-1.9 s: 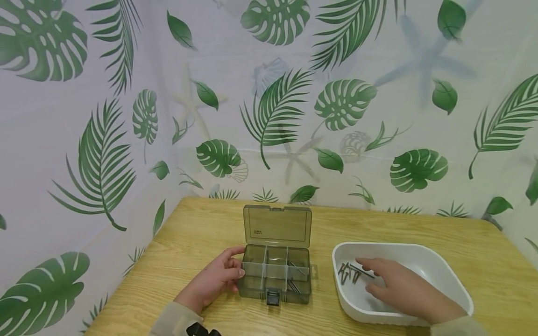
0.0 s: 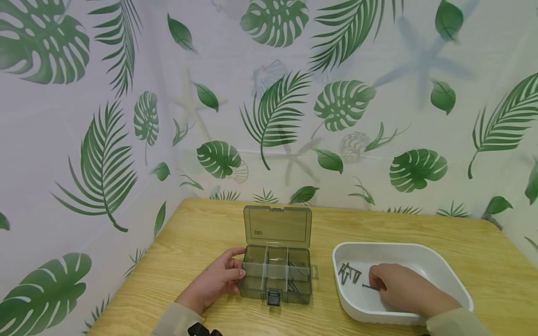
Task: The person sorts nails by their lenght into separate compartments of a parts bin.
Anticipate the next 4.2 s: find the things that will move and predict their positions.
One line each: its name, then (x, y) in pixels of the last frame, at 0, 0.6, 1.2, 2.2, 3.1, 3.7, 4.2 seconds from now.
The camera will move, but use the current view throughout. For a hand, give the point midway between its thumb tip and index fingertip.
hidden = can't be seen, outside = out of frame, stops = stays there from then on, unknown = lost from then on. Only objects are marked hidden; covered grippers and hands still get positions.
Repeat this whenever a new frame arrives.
long dark nail: (371, 287) (369, 278) (349, 266) (301, 249) hidden hidden hidden
right hand: (376, 279) (374, 274) (352, 262) (308, 245) (339, 254) (360, 272) (366, 276)

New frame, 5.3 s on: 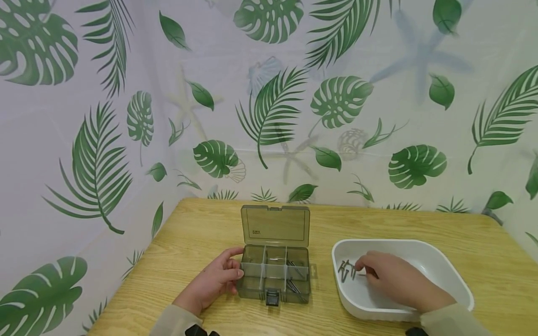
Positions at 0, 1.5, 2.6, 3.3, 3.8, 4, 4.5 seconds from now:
medium metal nail: hidden hidden hidden (355, 274) (355, 274) (357, 275) (366, 282)
right hand: (360, 265) (287, 262) (328, 253) (357, 262) (360, 267) (361, 272) (371, 272)

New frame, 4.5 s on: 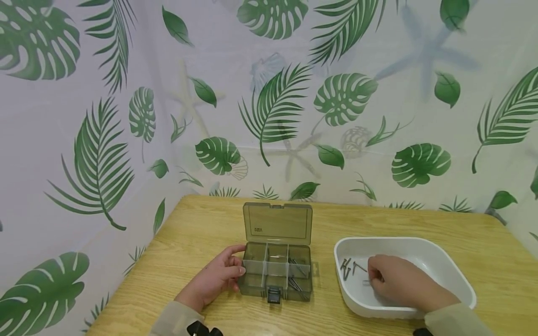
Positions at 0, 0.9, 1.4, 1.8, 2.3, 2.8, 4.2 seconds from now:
medium metal nail: (367, 281) (349, 262) (307, 252) (293, 261) (275, 272) stops
right hand: (372, 271) (350, 253) (313, 245) (291, 243) (299, 244) (332, 245) (365, 269)

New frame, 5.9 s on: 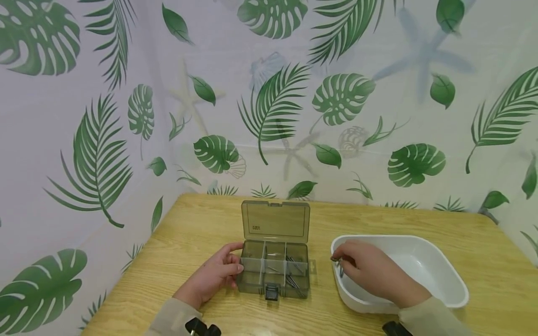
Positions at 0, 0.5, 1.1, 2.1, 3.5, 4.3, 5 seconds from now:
medium metal nail: (336, 260) (291, 263) (277, 281) stops
short metal nail: hidden hidden hidden hidden (348, 265) (303, 256) (267, 260)
right hand: (338, 252) (299, 255) (288, 257) (351, 263) (352, 259) (310, 251) (276, 254)

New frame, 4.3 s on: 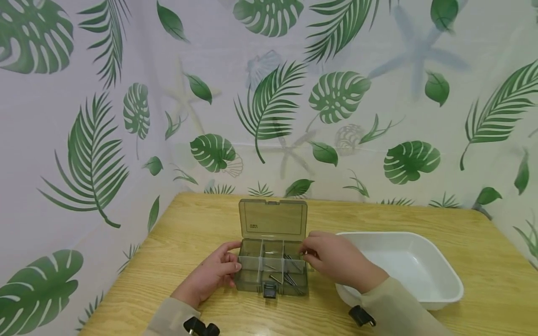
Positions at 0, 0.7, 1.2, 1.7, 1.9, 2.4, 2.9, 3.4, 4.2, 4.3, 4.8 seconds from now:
short metal nail: (301, 254) (264, 258) (258, 266) (252, 275) stops
medium metal nail: hidden hidden hidden hidden hidden hidden hidden hidden (349, 281) (350, 280) (348, 262)
right hand: (307, 249) (274, 252) (260, 252) (269, 251) (276, 251) (316, 249) (347, 255) (342, 265) (353, 269) (354, 269) (354, 255)

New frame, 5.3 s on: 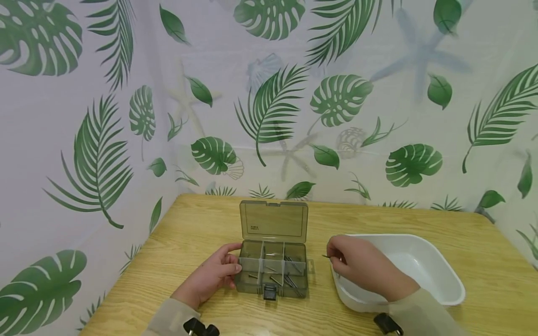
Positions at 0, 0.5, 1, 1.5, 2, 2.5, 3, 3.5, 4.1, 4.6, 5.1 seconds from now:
medium metal nail: (327, 257) (294, 252) (273, 249) hidden hidden hidden hidden hidden hidden hidden hidden
right hand: (335, 251) (306, 246) (288, 243) (284, 244) (306, 246) (341, 250) (358, 262) (362, 265) (369, 268) (353, 258) (325, 252)

